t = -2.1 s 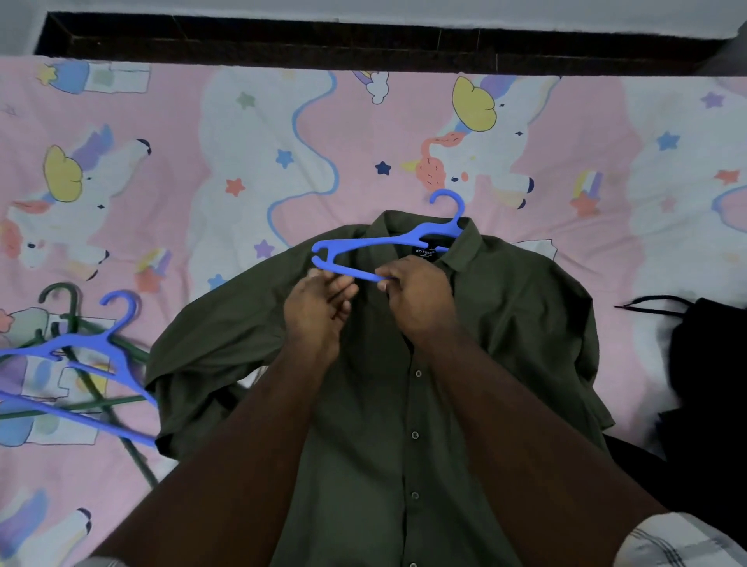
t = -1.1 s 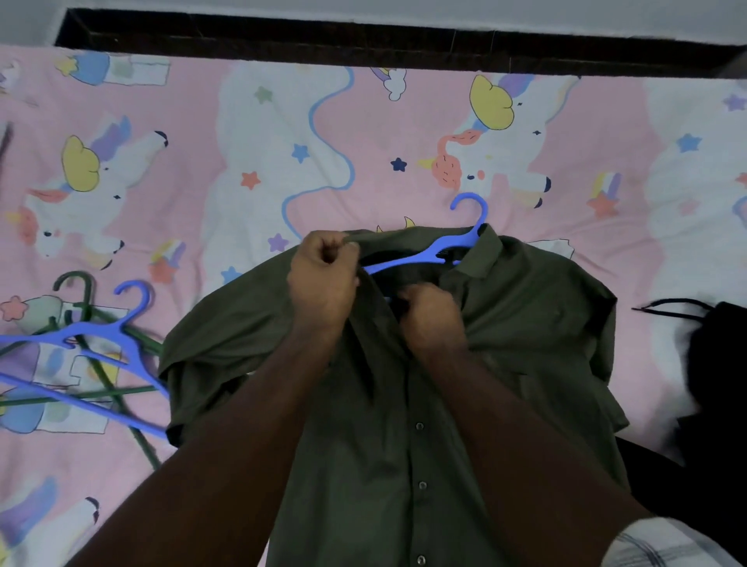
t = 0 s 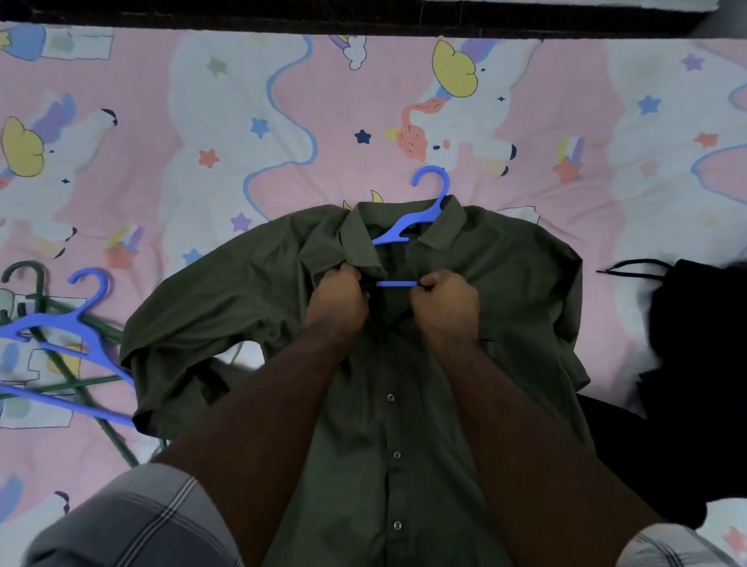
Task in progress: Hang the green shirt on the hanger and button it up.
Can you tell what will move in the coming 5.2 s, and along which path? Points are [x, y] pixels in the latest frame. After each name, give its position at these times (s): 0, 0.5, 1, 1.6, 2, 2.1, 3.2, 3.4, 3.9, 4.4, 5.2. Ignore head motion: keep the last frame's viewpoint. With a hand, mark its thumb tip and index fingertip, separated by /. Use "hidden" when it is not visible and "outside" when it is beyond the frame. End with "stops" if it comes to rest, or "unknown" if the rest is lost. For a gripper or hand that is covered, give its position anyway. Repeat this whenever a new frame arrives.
left hand: [365, 291]/[355, 280] [369, 283]/[374, 281] [369, 310]/[377, 304] [375, 296]/[383, 282] [388, 296]/[398, 288] [391, 292]/[398, 288] [403, 288]/[407, 293] [401, 289]/[404, 293] [395, 288]/[396, 292] [384, 270]/[393, 284] [373, 224]/[385, 229]
right hand: [421, 288]/[419, 289] [431, 297]/[432, 286] [417, 310]/[415, 301] [394, 287]/[405, 291] [400, 297]/[401, 306] [397, 300]/[401, 307] [409, 295]/[404, 298] [404, 298]/[401, 301] [418, 289]/[414, 290] [419, 244]/[422, 259] [417, 251]/[433, 249]

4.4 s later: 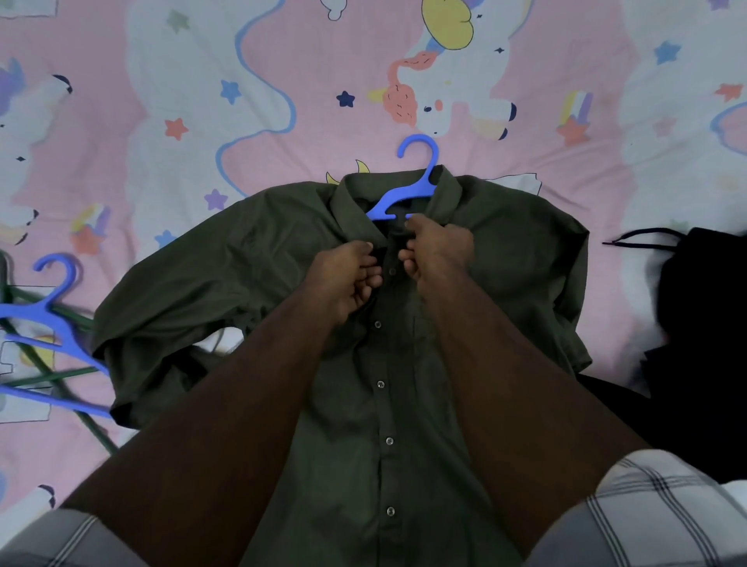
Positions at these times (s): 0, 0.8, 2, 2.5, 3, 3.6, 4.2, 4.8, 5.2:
dark green button-up shirt: [383, 372] [384, 366] [384, 370] [383, 370] [382, 370] [382, 371] [384, 364] [377, 363] [372, 407]
blue plastic hanger: [402, 194] [402, 194] [402, 194] [402, 194] [402, 194] [402, 194] [399, 193] [387, 162] [374, 39]
left hand: [371, 248]/[381, 263] [356, 197]/[370, 202] [385, 235]/[388, 222] [388, 230]/[390, 226] [389, 238]/[386, 230] [378, 240]/[374, 234] [345, 194]/[331, 166] [338, 196]/[328, 171] [202, 46]/[201, 14]
right hand: [409, 219]/[412, 234] [407, 226]/[423, 223] [390, 243]/[398, 243] [390, 244]/[390, 240] [387, 245]/[391, 244] [400, 253]/[397, 250] [414, 155]/[431, 143] [402, 97]/[406, 104] outside

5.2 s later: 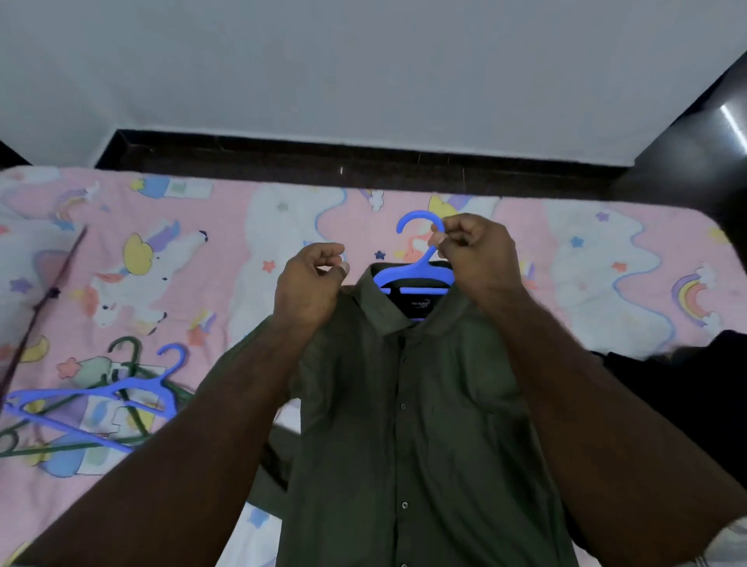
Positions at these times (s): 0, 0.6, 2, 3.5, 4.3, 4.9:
dark green button-up shirt: [409, 438] outside hidden hidden hidden hidden
blue plastic hanger: [417, 272] [495, 104] hidden hidden hidden hidden
left hand: [342, 263]/[342, 250] outside unknown

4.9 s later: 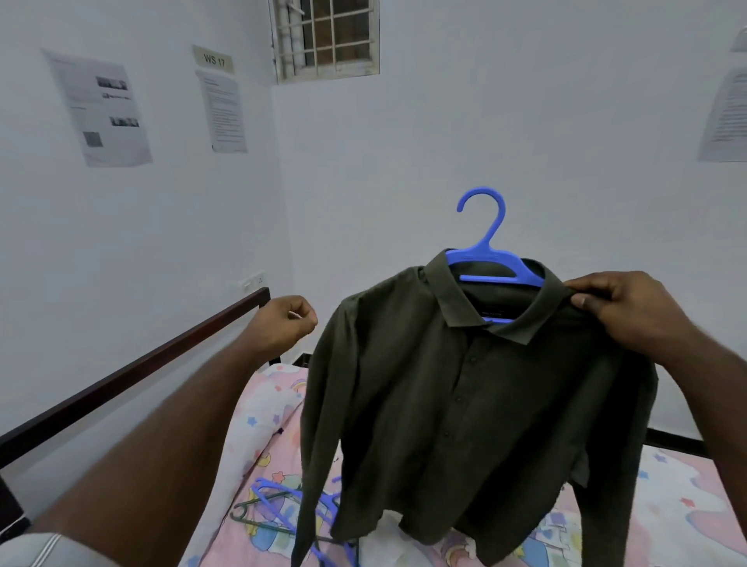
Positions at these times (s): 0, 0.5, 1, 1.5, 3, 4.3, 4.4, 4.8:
dark green button-up shirt: [469, 409] [476, 417] [456, 423] [461, 434] [366, 417] hidden hidden hidden
blue plastic hanger: [487, 257] [480, 271] [483, 286] [452, 273] [349, 255] hidden hidden hidden
left hand: [309, 323]/[314, 327] [349, 326]/[352, 325] [336, 293]/[343, 302] [382, 312]/[381, 313] [275, 296]/[270, 308] unknown
right hand: [574, 301]/[554, 291] [570, 305]/[550, 296] [569, 320]/[551, 315] [542, 301]/[524, 293] [484, 304]/[469, 291] [86, 346]/[2, 317] outside unknown

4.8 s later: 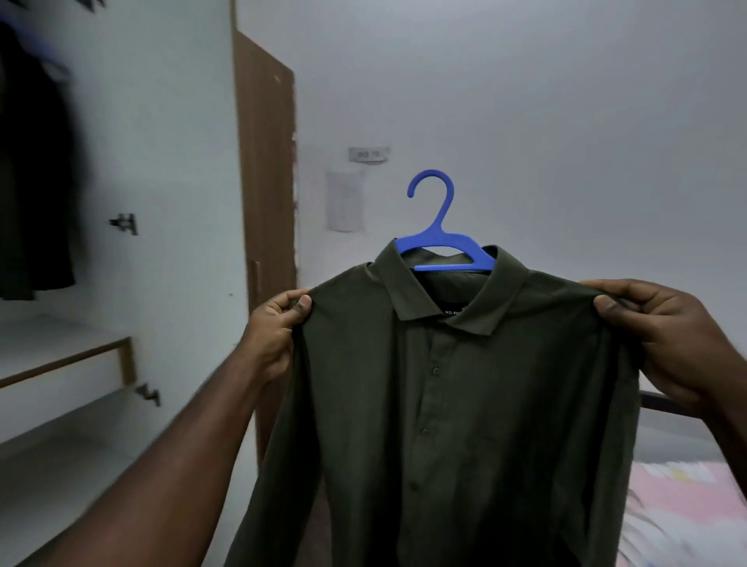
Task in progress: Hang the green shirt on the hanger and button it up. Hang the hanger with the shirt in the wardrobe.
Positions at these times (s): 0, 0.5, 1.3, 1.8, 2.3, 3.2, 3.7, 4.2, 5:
dark green button-up shirt: [449, 433] [298, 422] [142, 367] [10, 332] outside outside outside outside outside
blue plastic hanger: [439, 241] [289, 238] [91, 195] outside outside outside outside outside outside
left hand: [311, 300]/[317, 296] [118, 300]/[129, 299] outside outside outside outside outside outside outside
right hand: [601, 304]/[579, 288] [422, 297]/[406, 281] [267, 257]/[250, 248] [129, 209]/[117, 195] [70, 177]/[54, 166] outside outside outside outside

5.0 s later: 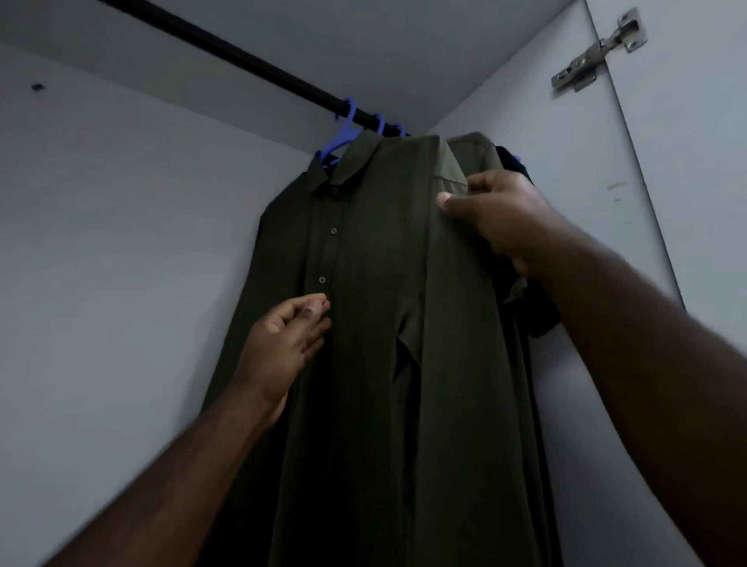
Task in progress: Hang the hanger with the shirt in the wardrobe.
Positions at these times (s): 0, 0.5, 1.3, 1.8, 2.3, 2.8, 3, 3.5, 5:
dark green button-up shirt: [368, 357] [372, 397] [444, 502] [277, 520] [170, 547] [180, 524] [333, 500] [460, 492] [538, 518]
blue plastic hanger: [344, 137] [345, 114] stops
left hand: [315, 305]/[326, 295] [394, 438]/[397, 426] outside outside outside outside outside outside outside
right hand: [436, 195]/[453, 192] [570, 436]/[575, 419] outside outside outside outside outside outside outside

